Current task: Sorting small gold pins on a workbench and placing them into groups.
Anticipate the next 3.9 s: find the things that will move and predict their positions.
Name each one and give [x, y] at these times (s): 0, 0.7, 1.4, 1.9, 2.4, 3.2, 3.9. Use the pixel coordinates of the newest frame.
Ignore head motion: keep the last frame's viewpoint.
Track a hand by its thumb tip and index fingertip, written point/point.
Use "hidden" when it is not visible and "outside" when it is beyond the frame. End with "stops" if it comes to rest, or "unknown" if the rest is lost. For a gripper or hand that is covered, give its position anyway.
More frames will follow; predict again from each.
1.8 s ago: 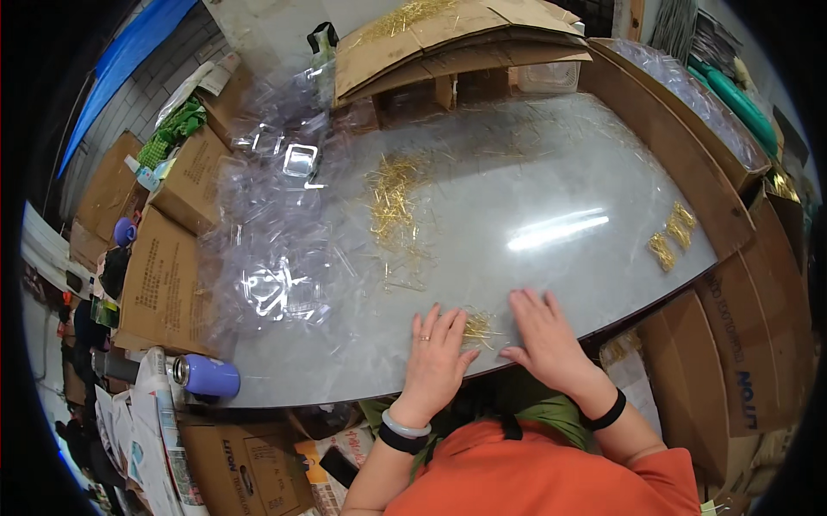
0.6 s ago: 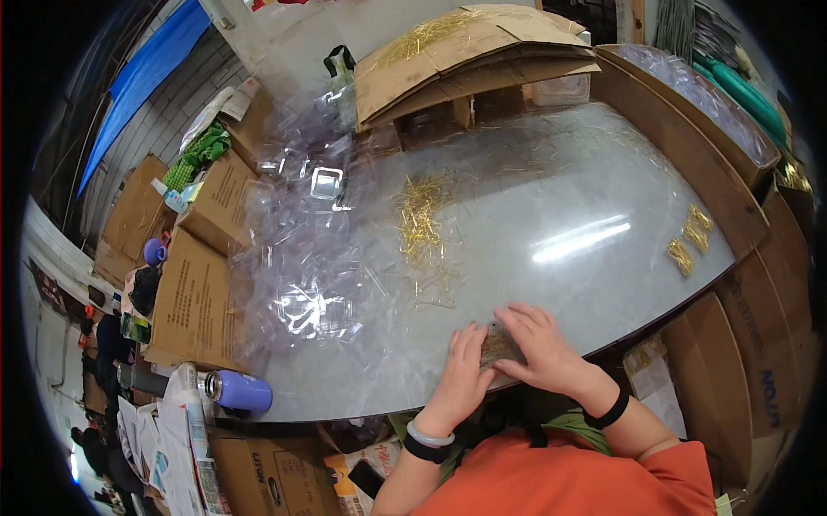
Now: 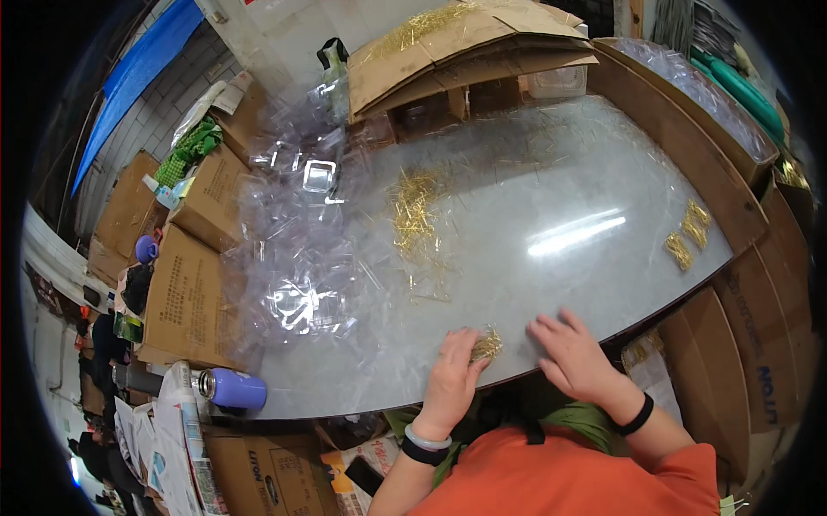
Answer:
bunch of gold pins: [487, 344] [470, 344] [473, 344] [472, 344] [481, 343] [507, 349] [507, 349]
left hand: [485, 360]/[476, 331] [473, 370]/[450, 325] [473, 353]/[463, 335] [459, 363]/[448, 330] [486, 363]/[475, 317] [498, 361]/[490, 334] [502, 363]/[499, 337]
right hand: [542, 363]/[532, 328] [506, 364]/[495, 344] [492, 355]/[482, 331] [492, 359]/[480, 333] [497, 350]/[486, 323] [524, 192]/[525, 165] [538, 268]/[532, 235]

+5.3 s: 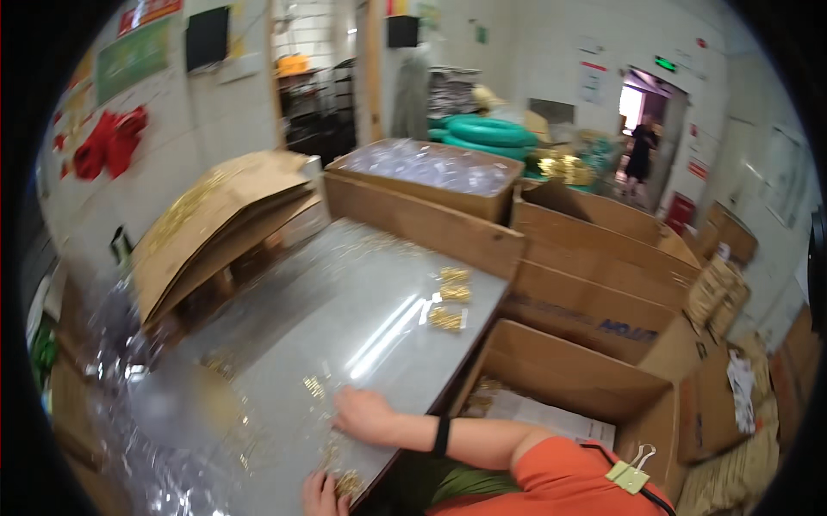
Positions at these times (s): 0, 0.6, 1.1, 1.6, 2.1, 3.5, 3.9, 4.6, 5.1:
bunch of gold pins: [348, 485] [348, 485] [348, 485] [355, 478] [351, 477] [339, 477] [332, 475] [346, 467] [348, 467]
left hand: [346, 497]/[331, 476] [356, 494]/[336, 467] [358, 489]/[339, 466] [360, 490]/[337, 465] [368, 491]/[328, 460] [360, 492]/[310, 458] [342, 492]/[317, 473] [356, 486]/[321, 457] [356, 481]/[329, 457]
right hand: [335, 419]/[344, 407] [360, 442]/[354, 432] [326, 426]/[314, 422] [351, 455]/[343, 452] [374, 456]/[341, 448] [369, 482]/[333, 459] [357, 483]/[329, 461] [367, 477]/[334, 446] [358, 480]/[336, 442]

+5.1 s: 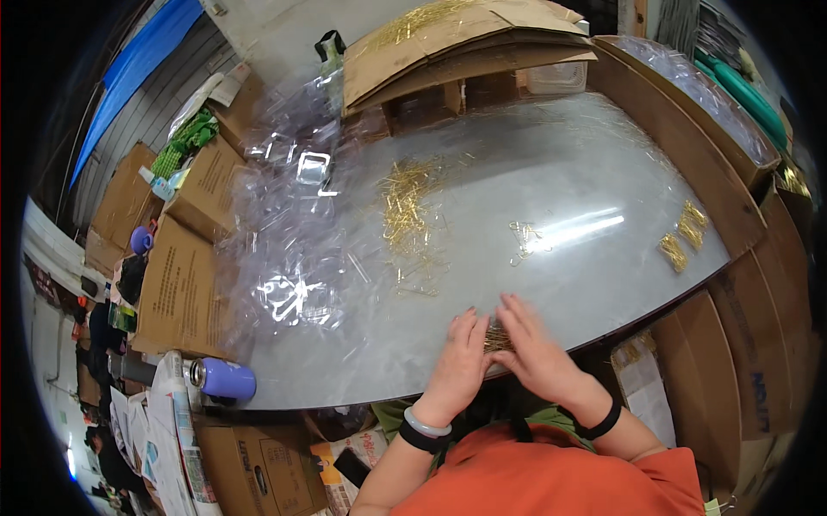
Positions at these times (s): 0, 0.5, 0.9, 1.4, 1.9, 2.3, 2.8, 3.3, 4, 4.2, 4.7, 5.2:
bunch of gold pins: [496, 337] [494, 341] [496, 342] [473, 338] [477, 340] [461, 375] [455, 411] [473, 344] [485, 345] stops
small clear plastic box: hidden hidden hidden [326, 351] [458, 412] [473, 401] [462, 417] [474, 349] [486, 345] stops
left hand: [490, 353]/[484, 316] [490, 361]/[487, 316] [494, 351]/[481, 307] [343, 350]/[330, 360] [432, 418]/[418, 419] [452, 393]/[470, 389] [432, 385]/[452, 384] [484, 368]/[458, 326] [489, 367]/[465, 332] [490, 367]/[465, 332] [492, 367]/[467, 329] [490, 371]/[474, 331]
right hand: [496, 355]/[504, 305] [502, 367]/[484, 316] [508, 353]/[491, 321] [504, 345]/[486, 324] [507, 343]/[486, 324] [491, 370]/[464, 356] [476, 406]/[456, 393] [481, 350]/[472, 317] [510, 333]/[499, 309] [508, 329]/[492, 311] [502, 333]/[490, 320] [508, 327]/[496, 308]

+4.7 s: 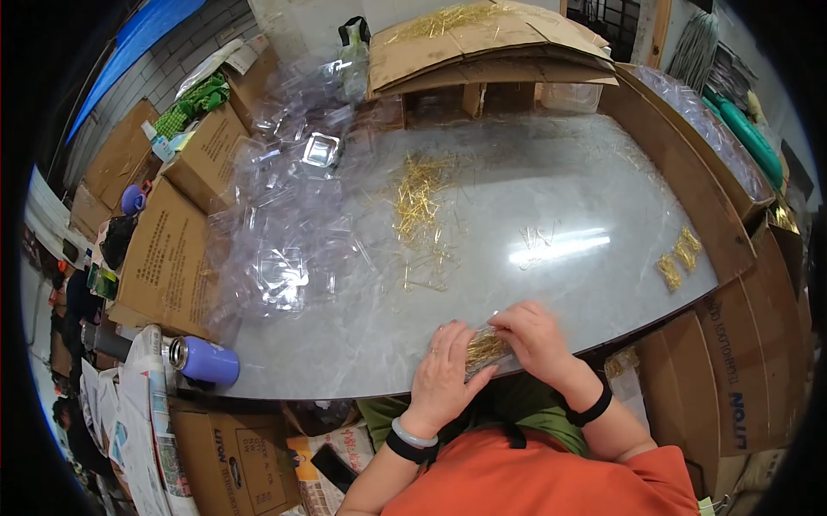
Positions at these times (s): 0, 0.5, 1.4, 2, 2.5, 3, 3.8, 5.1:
right hand: [505, 334]/[495, 320] [512, 329]/[502, 309] [511, 328]/[512, 305] [511, 332]/[510, 305] [514, 325]/[514, 302] [512, 330]/[512, 309] [503, 325]/[495, 298] [500, 346]/[498, 321]

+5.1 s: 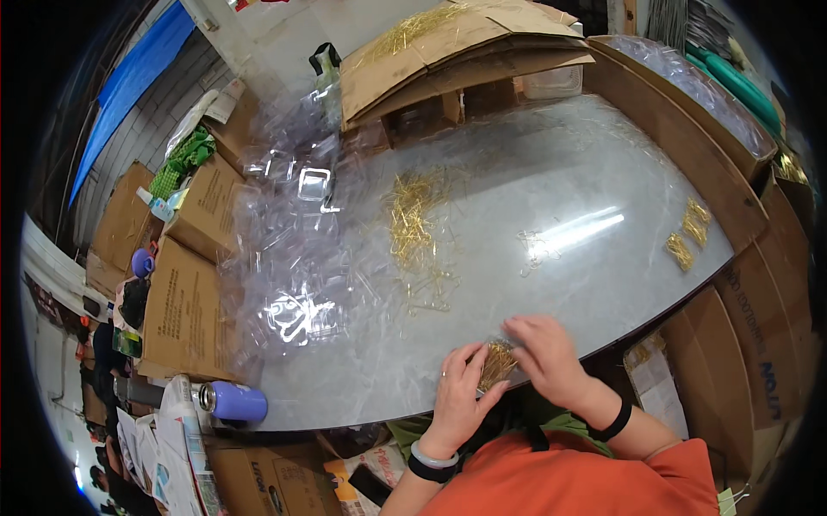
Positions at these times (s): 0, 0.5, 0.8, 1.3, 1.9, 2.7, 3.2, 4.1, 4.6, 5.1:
bunch of gold pins: [496, 364] [492, 369] [487, 369] [478, 368] [433, 343] stops
small clear plastic box: [498, 365] [494, 366] [488, 368] [478, 366] [433, 344] stops
small cluster of loose gold pins: [534, 246] [534, 246] [534, 246] [534, 246] [534, 246] [534, 246] [500, 309] [502, 334] [518, 353] [509, 343]
left hand: [502, 382]/[484, 346] [500, 385]/[482, 352] [507, 394]/[472, 353] [427, 401]/[438, 332] [499, 373]/[483, 338] [487, 379]/[468, 350] [484, 369]/[471, 338] [441, 375]/[400, 350] [498, 384]/[474, 351] [499, 363]/[489, 332]
right hand: [511, 357]/[505, 332] [505, 361]/[502, 344] [501, 386]/[499, 345] [478, 391]/[477, 348] [536, 266]/[541, 227] [480, 175]/[482, 155] [525, 314]/[508, 278] [514, 338]/[504, 307] [533, 358]/[517, 332] [532, 338]/[519, 326]

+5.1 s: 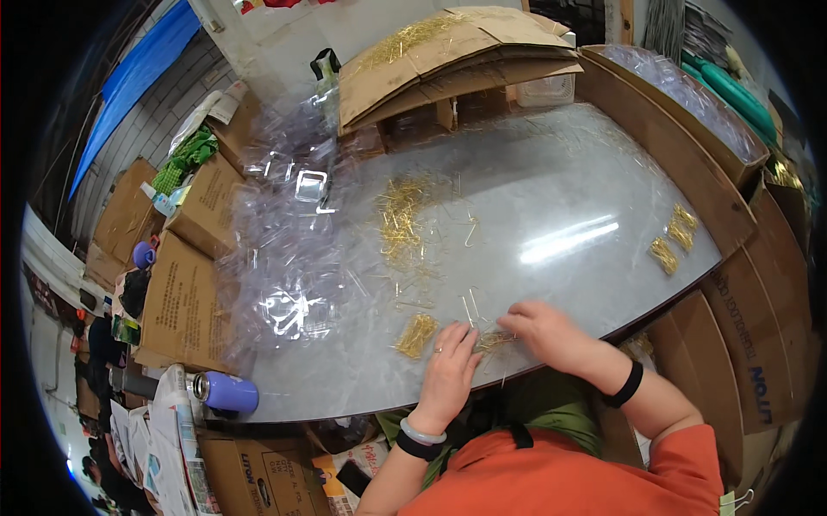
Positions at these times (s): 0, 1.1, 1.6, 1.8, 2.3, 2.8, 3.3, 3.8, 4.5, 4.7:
small cluster of loose gold pins: [491, 339] [508, 350] [499, 348] [499, 349] [476, 359] [481, 346] hidden hidden [470, 360] [472, 358]
left hand: [483, 360]/[473, 330] [503, 373]/[490, 335] [493, 362]/[486, 330] [495, 366]/[484, 328] [473, 379]/[455, 355] [487, 375]/[475, 366] [489, 365]/[489, 333] [484, 373]/[484, 344] [463, 381]/[453, 376] [474, 371]/[465, 372]
right hand: [515, 337]/[502, 325] [537, 353]/[527, 334] [500, 364]/[489, 318] [509, 359]/[487, 318] [500, 363]/[491, 351] [508, 351]/[496, 337] [501, 378]/[493, 347] [498, 370]/[492, 338] [501, 365]/[490, 350] [502, 363]/[491, 348]

